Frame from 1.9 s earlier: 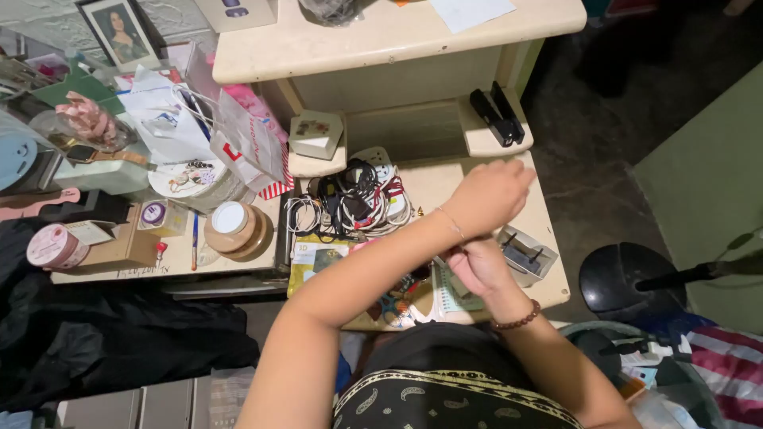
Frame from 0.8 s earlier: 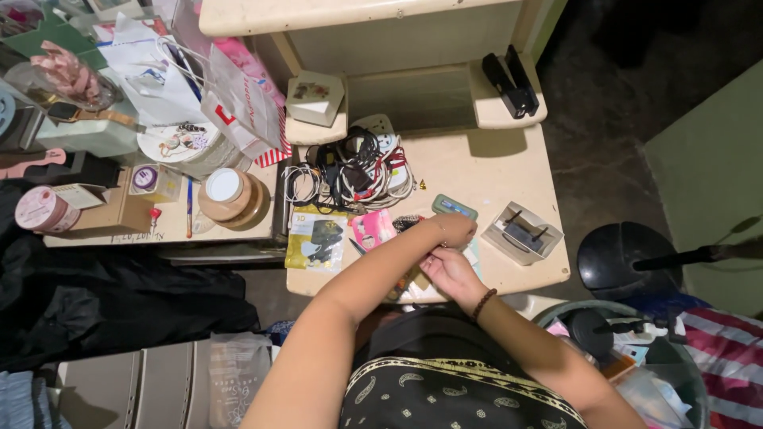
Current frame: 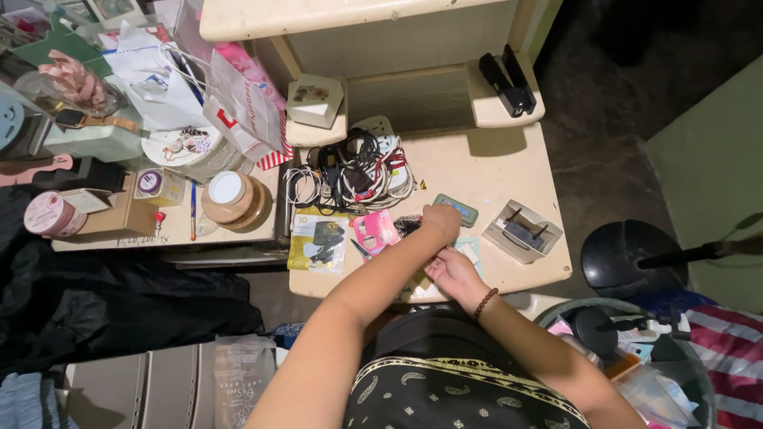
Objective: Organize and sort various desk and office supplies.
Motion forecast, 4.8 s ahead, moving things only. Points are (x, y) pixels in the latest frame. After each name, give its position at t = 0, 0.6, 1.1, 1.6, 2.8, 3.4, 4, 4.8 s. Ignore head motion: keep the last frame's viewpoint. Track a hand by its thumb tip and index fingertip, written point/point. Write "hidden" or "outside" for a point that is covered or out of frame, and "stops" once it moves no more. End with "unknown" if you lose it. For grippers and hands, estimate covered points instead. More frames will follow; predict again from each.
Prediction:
small white jewelry box base with black lining: hidden (449, 228) hidden hidden (448, 240) (447, 240) (446, 241) (454, 242)
left hand: (452, 228)/(450, 222) (449, 239)/(437, 234) (474, 234)/(481, 235) (475, 238)/(477, 233) (446, 237)/(434, 242) (442, 240)/(436, 231) (449, 239)/(446, 229) (456, 241)/(448, 232)
right hand: (435, 245)/(429, 240) (468, 226)/(466, 225) (500, 227)/(492, 232) (492, 222)/(465, 222) (485, 265)/(472, 258) (461, 231)/(453, 226) (455, 231)/(446, 225) (462, 223)/(454, 216)

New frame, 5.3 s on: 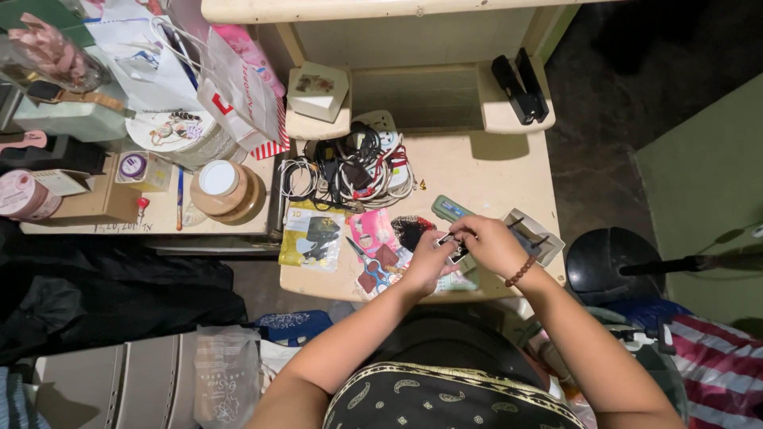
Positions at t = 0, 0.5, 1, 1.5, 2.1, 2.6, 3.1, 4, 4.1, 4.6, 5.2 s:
small gray paper gift bag with black handles: (535, 237) (535, 237) (535, 237) (535, 237) (535, 237) (535, 237) (557, 258) (547, 260) (548, 260) (557, 243) (557, 243)
small white jewelry box base with black lining: (452, 247) (446, 244) (439, 244) (459, 248) (491, 253) (533, 237) (536, 252) (531, 259) (527, 242) (508, 255) (498, 267)
small white jewelry box lid: hidden hidden (469, 242) (464, 242) (493, 250) (533, 234) (537, 250) (532, 256) (528, 240) (509, 254) (500, 265)
left hand: (455, 242)/(449, 235) (447, 242)/(441, 234) (436, 244)/(436, 229) (440, 236)/(458, 226) (489, 254)/(493, 235) (533, 230)/(534, 223) (535, 255)/(528, 235) (522, 262)/(514, 253) (522, 242)/(519, 236) (494, 262)/(508, 243) (494, 263)/(492, 253)
right hand: (463, 236)/(453, 228) (489, 221)/(481, 221) (461, 257)/(476, 246) (464, 260)/(472, 236) (489, 271)/(501, 248) (565, 242)/(567, 225) (578, 248)/(573, 241) (570, 271)/(572, 261) (570, 272)/(569, 262) (543, 271)/(541, 260) (525, 263)/(513, 262)

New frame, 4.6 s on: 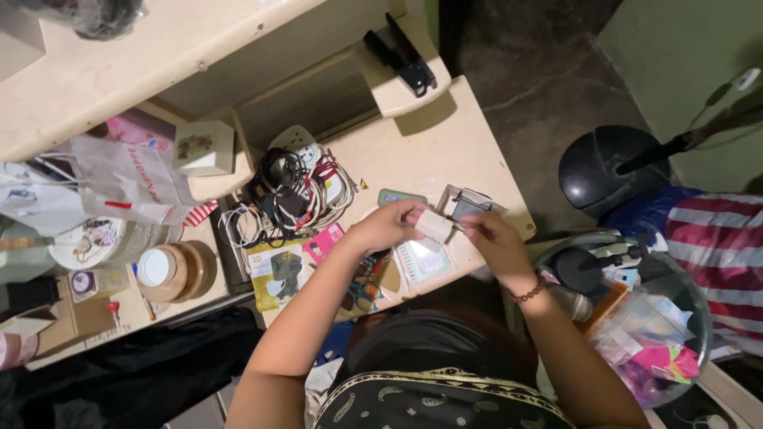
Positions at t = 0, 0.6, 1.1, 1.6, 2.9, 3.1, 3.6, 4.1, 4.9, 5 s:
small white jewelry box base with black lining: (434, 226) (424, 243) (417, 246) (420, 246) (403, 258) (403, 252) (405, 245) (412, 238) (430, 244) (434, 241)
small white jewelry box lid: (434, 225) (425, 241) (419, 242) (425, 243) (429, 236) (430, 226) (420, 227) (408, 238) (433, 241) (437, 238)
left hand: (421, 238)/(431, 214) (419, 240)/(419, 229) (402, 212)/(434, 221) (407, 212)/(445, 220) (394, 225)/(419, 230) (393, 220)/(417, 227) (391, 214)/(416, 221) (402, 213)/(433, 217) (420, 205)/(461, 212) (422, 201)/(464, 209)
right hand: (470, 232)/(465, 221) (445, 232)/(438, 232) (412, 262)/(411, 229) (423, 263)/(419, 232) (425, 259)/(422, 254) (421, 252)/(423, 251) (411, 247)/(407, 236) (406, 240)/(411, 207) (414, 250)/(423, 220) (421, 254)/(424, 218)

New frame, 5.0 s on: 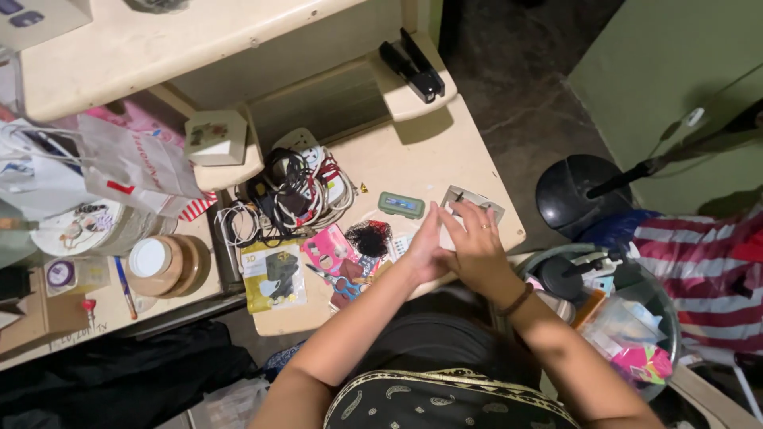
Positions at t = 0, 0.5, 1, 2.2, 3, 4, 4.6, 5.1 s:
small gray paper gift bag with black handles: (475, 204) (465, 215) (458, 208) (489, 214) (465, 220) (465, 220) (458, 215) (456, 215)
small white jewelry box base with black lining: (449, 237) (481, 199) (460, 211) (488, 221) hidden (506, 197) hidden hidden
small white jewelry box lid: (452, 235) (483, 196) (460, 211) (488, 220) hidden (506, 194) hidden hidden
green plastic case with blue label: (401, 205) (401, 205) (401, 205) (445, 200) (422, 196) (414, 198) (444, 228) (447, 225)
left hand: (433, 201)/(472, 210) (447, 170)/(466, 174) (439, 210)/(453, 195) (434, 215)/(441, 186) (413, 212)/(411, 184) (407, 215)/(403, 187) (433, 243)/(441, 215) (437, 243)/(445, 214)
right hand: (436, 251)/(441, 214) (483, 215)/(487, 172) (469, 216)/(473, 204) (516, 230)/(509, 217) (481, 231)/(473, 226) (511, 191)/(515, 185) (463, 197)/(475, 214) (465, 208)/(466, 215)

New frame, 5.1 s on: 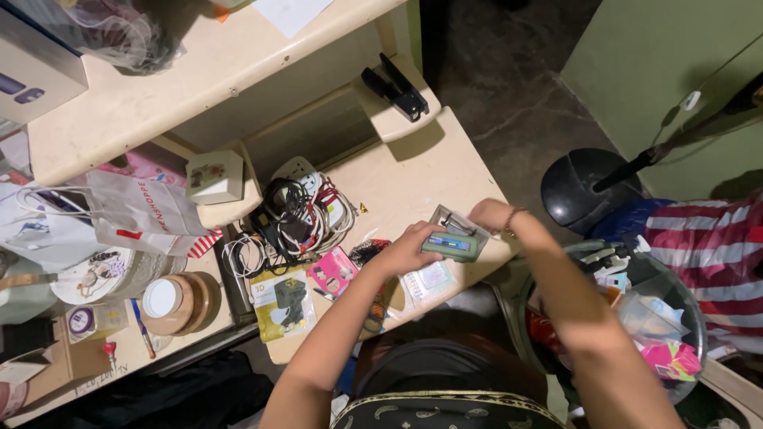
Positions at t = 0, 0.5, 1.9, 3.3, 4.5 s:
small gray paper gift bag with black handles: (459, 230) (463, 227) (465, 235) (471, 230) (252, 282)
small white jewelry box base with black lining: hidden hidden (502, 226) (118, 326) (118, 326)
small white jewelry box lid: hidden hidden (502, 225) (118, 324) (118, 324)
green plastic case with blue label: (449, 243) (454, 239) (464, 235) outside outside
left hand: (441, 261)/(446, 231) (446, 255)/(450, 228) (468, 255)/(462, 253) (461, 243)/(455, 243) (256, 253)/(281, 230)
right hand: (468, 222)/(470, 228) (510, 184)/(506, 181) (496, 237)/(511, 209) (485, 213)/(488, 206) (321, 210)/(311, 208)

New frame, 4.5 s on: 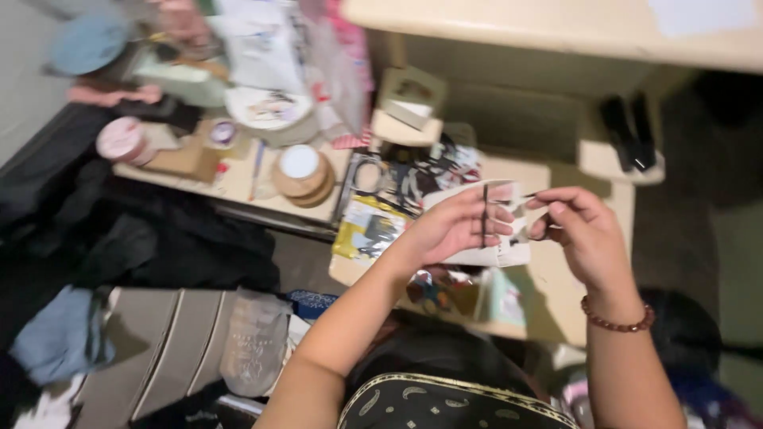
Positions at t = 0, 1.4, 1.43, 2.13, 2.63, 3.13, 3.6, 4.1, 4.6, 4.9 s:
small gray paper gift bag with black handles: (479, 224) (168, 165) (168, 165) (196, 152) (216, 157) (209, 159) (192, 139) stops
left hand: (480, 201)/(508, 196) (154, 147)/(166, 144) (154, 146)/(166, 145) (170, 139)/(175, 129) (197, 151)/(195, 145) (195, 157)/(193, 160) (145, 207)/(151, 183) unknown
right hand: (555, 206)/(544, 197) (254, 199)/(249, 194) (256, 201)/(249, 195) (264, 211)/(267, 199) (255, 223)/(256, 210) (256, 214)/(249, 196) (263, 238)/(237, 204) (300, 214)/(299, 200) (397, 211)/(401, 204) (397, 212)/(394, 199)

